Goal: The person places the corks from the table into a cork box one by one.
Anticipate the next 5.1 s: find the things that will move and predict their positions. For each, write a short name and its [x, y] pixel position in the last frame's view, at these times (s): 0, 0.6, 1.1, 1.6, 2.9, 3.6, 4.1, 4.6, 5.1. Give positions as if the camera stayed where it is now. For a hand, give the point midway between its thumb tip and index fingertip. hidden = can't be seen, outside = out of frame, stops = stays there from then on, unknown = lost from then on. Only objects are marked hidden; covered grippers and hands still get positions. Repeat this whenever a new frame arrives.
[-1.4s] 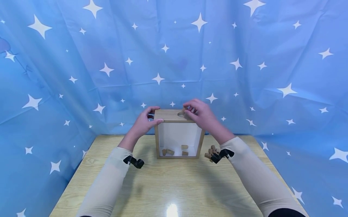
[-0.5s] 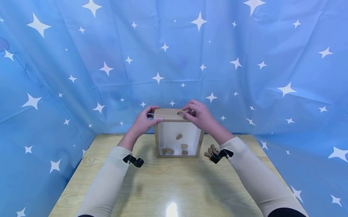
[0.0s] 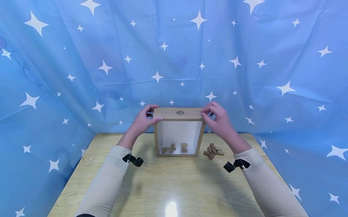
pale cork: [220, 153] [220, 153] [220, 153] [220, 153] [221, 147] [213, 109] [185, 108] [180, 112] [179, 150]
right hand: [205, 114] [218, 127] [225, 143] [225, 152] [226, 147] [218, 109] [189, 107] [186, 111] [186, 111]

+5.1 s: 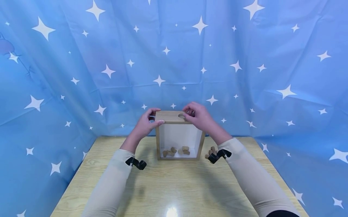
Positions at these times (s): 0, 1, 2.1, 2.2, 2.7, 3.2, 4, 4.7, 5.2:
pale cork: [220, 153] [220, 153] [220, 153] [220, 153] [221, 153] [224, 147] [220, 128] [209, 113] [195, 112]
right hand: [188, 114] [226, 135] [224, 151] [223, 151] [224, 153] [226, 147] [222, 128] [211, 114] [200, 113]

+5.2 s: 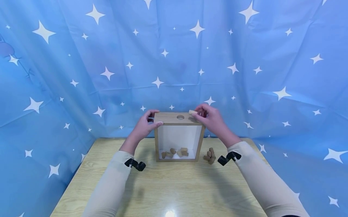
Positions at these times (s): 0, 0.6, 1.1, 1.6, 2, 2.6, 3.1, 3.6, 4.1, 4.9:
pale cork: [193, 113] [182, 114] [181, 116] [179, 149] stops
tan cork: [212, 161] [212, 161] [212, 161] [212, 161] [212, 161] [212, 161] [212, 161] [212, 161] [214, 156] [216, 138]
right hand: [198, 114] [187, 113] [185, 115] [195, 116] [213, 123] [217, 147] [216, 160] [215, 161] [217, 156] [219, 137]

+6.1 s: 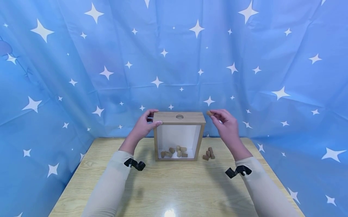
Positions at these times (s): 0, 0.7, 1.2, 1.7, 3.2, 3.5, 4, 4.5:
tan cork: [210, 113] [183, 113] [180, 122] hidden hidden hidden hidden hidden
right hand: [215, 115] [190, 112] [185, 115] [189, 116] [210, 158] [210, 158] [210, 159] [210, 155]

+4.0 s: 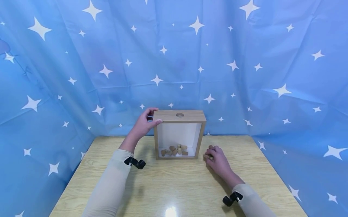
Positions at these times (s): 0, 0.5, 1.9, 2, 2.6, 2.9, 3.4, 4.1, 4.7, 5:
tan cork: [207, 157] [207, 152] [199, 111] [197, 111] [179, 113] [179, 114] [189, 152] stops
right hand: [211, 157] [211, 153] [205, 110] [203, 110] [185, 113] [184, 114] [186, 115] [209, 120] [220, 142] [218, 151]

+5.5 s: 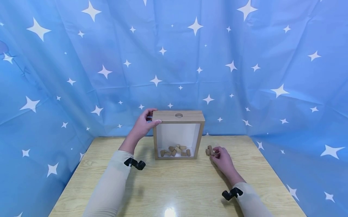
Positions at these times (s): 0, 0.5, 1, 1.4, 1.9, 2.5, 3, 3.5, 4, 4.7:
tan cork: [212, 154] [214, 153] [216, 152] [215, 144] [213, 128] [200, 108] [179, 113] [178, 115] hidden hidden
right hand: [216, 153] [216, 153] [220, 153] [221, 145] [220, 129] [206, 109] [185, 111] [183, 114] [185, 114] [204, 115]

